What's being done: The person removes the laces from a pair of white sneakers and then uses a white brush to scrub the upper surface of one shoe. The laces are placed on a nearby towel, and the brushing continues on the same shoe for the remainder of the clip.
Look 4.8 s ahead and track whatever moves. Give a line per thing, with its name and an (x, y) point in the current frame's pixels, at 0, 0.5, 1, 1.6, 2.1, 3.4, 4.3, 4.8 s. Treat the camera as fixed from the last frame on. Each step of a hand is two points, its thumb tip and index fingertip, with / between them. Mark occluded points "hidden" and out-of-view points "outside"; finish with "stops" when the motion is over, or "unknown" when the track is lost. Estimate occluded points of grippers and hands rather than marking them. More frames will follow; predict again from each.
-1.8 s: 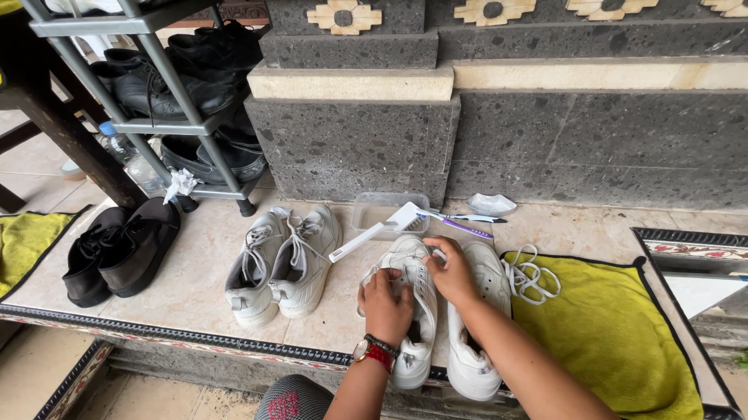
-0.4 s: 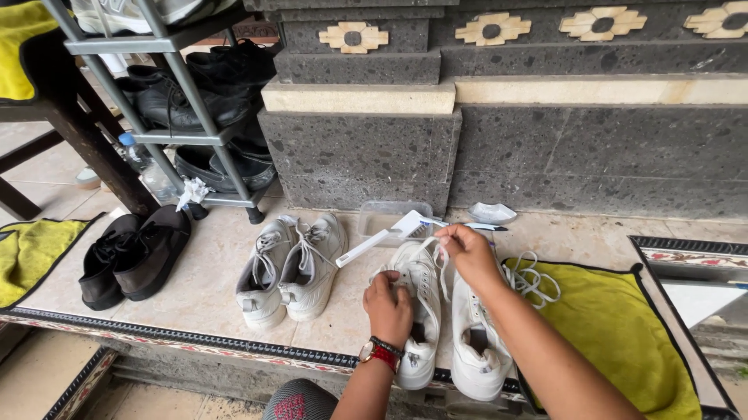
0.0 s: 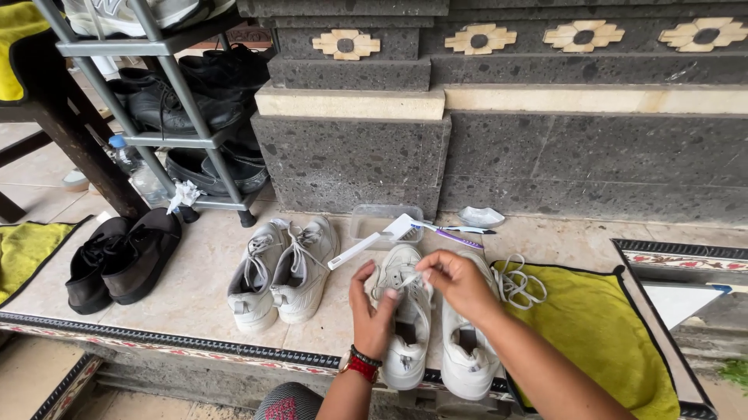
white shoelace: (411, 278) (420, 289) (435, 274) (457, 305) (434, 286) (438, 287) (354, 249) (361, 285)
left hand: (394, 291)/(375, 267) (427, 301)/(418, 312) (385, 283)/(393, 296) (457, 311)/(450, 309) (401, 270)/(417, 261) (441, 307)/(438, 292) (351, 257)/(359, 252) (363, 293)/(360, 278)
right hand: (423, 274)/(416, 270) (432, 277)/(428, 271) (489, 266)/(490, 260) (424, 338)/(428, 282) (449, 304)/(440, 314) (446, 325)/(431, 307) (519, 310)/(512, 300) (507, 318)/(506, 304)

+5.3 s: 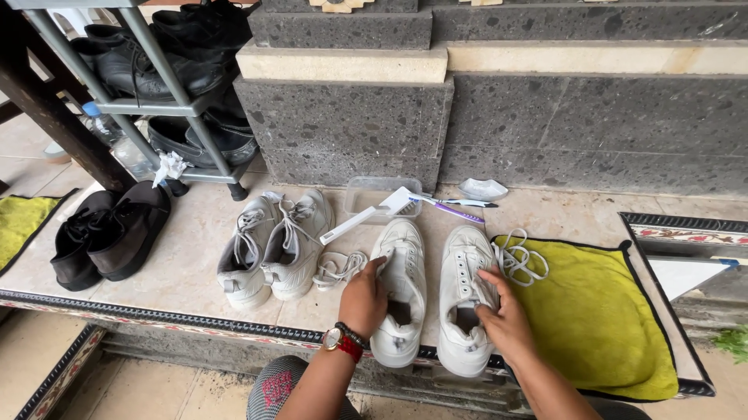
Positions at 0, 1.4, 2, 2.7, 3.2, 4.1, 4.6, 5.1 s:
white sneaker: (400, 292) (387, 296) (387, 298) (385, 298) (389, 297) (382, 279) stops
white sneaker: (469, 300) (442, 301) (443, 302) (441, 302) (441, 302) (439, 286) stops
purple and white toothbrush: (450, 209) (450, 209) (450, 209) (450, 209) (450, 209) (438, 208) (432, 192) (431, 189)
left hand: (376, 280)/(384, 258) (424, 293)/(417, 273) (379, 303)/(382, 279) (382, 269)/(382, 267) (392, 252)/(392, 245) (428, 296)/(387, 246) (424, 294)/(385, 247) (425, 291)/(387, 245)
right hand: (479, 310)/(478, 271) (448, 311)/(446, 289) (458, 269)/(458, 264) (451, 269)/(447, 264) (453, 272)/(446, 265) (449, 223)/(450, 213) (453, 209)/(447, 208) (454, 205)/(448, 205)

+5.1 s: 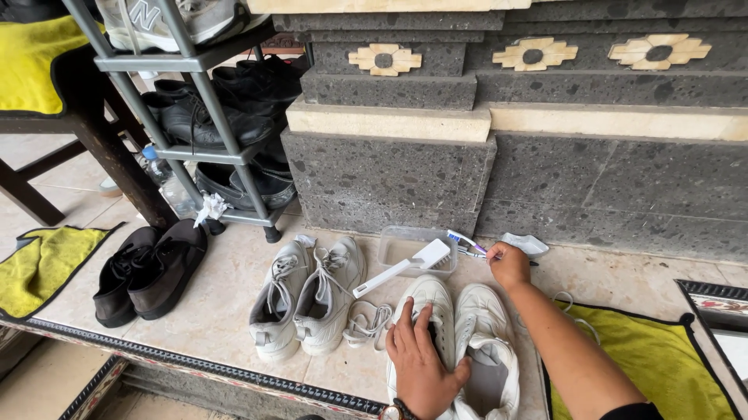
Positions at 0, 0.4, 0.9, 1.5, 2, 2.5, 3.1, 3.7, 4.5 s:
white scrub brush: (406, 265) (406, 265) (405, 273) (449, 253) (458, 277) (445, 232) (442, 219) (452, 196) (459, 237)
purple and white toothbrush: (473, 245) (472, 246) (508, 274) stops
right hand: (493, 258)/(486, 258) (492, 259)/(479, 251) (401, 277)/(382, 268) (452, 255)/(441, 242) (457, 285)/(454, 257) (455, 244)/(452, 229) (462, 236)/(456, 219) (461, 218)/(460, 199) (467, 255)/(461, 233)

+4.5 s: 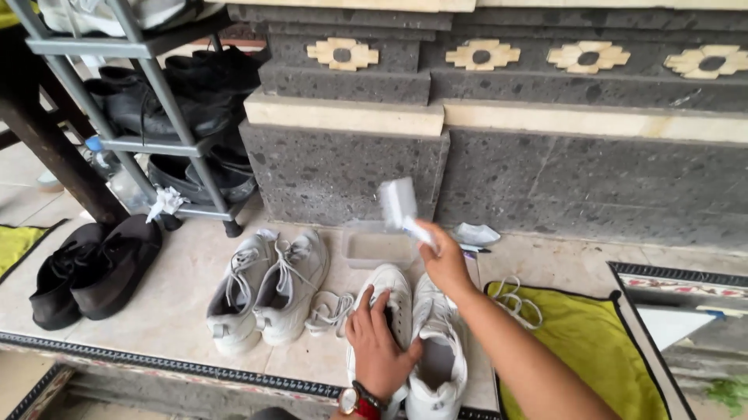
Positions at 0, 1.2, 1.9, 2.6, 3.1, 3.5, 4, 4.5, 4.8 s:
white scrub brush: (413, 225) (494, 322) (497, 336) (470, 288) (508, 333) (454, 294) (494, 303) (480, 307) (477, 287)
left hand: (420, 340)/(387, 293) (383, 314)/(363, 302) (362, 275)/(360, 275) (389, 259)/(370, 248) (422, 339)/(417, 315) (423, 331)/(420, 319) (431, 329)/(433, 317) (425, 332)/(431, 321) (431, 336)/(431, 325)
right hand: (421, 242)/(415, 221) (504, 334)/(492, 312) (504, 347)/(495, 323) (470, 296)/(466, 276) (519, 348)/(507, 323) (459, 302)/(449, 282) (501, 314)/(493, 291) (491, 317)/(476, 300) (486, 299)/(475, 279)

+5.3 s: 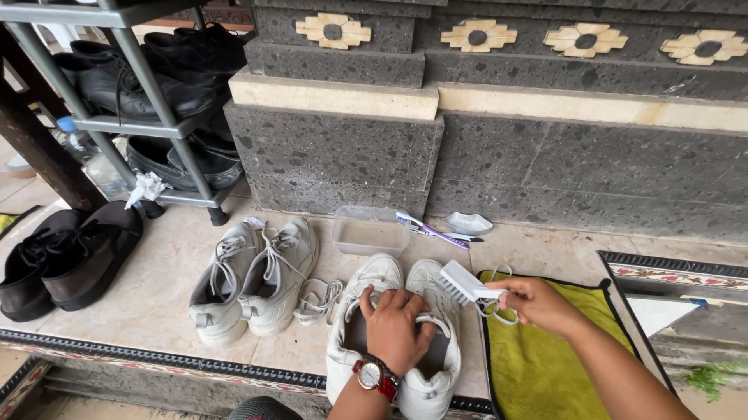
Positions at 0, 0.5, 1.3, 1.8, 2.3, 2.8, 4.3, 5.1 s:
white scrub brush: (486, 294) (461, 282) (481, 283) (462, 264) (471, 259) (487, 293) (473, 291) (473, 281)
right hand: (505, 296)/(487, 285) (477, 290)/(461, 275) (499, 284)/(483, 276) (480, 262)/(464, 260) (486, 265)/(470, 252) (507, 294)/(488, 286) (492, 300)/(474, 286) (483, 297)/(471, 278)

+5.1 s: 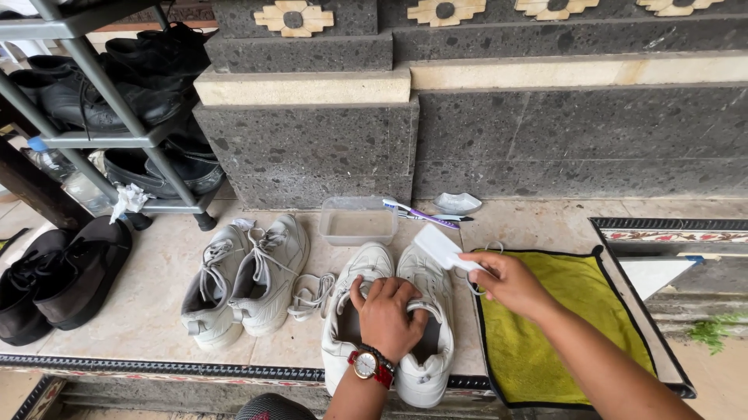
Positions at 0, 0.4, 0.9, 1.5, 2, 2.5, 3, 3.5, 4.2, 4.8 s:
white scrub brush: (462, 260) (461, 273) (475, 268) (486, 305) (477, 306) (474, 274) (509, 303) (476, 273) (459, 249) (490, 263)
left hand: (418, 309)/(417, 299) (422, 310)/(417, 299) (428, 312)/(441, 286) (427, 314)/(436, 306) (428, 312)/(435, 304) (425, 313)/(436, 304) (428, 311)/(435, 304) (413, 317)/(424, 299) stops
right hand: (473, 275)/(460, 257) (473, 289)/(460, 270) (482, 279)/(475, 258) (502, 321)/(490, 300) (484, 319)/(474, 296) (485, 289)/(476, 265) (528, 315)/(514, 294) (488, 287)/(477, 266) (472, 256)/(461, 245) (505, 272)/(490, 255)

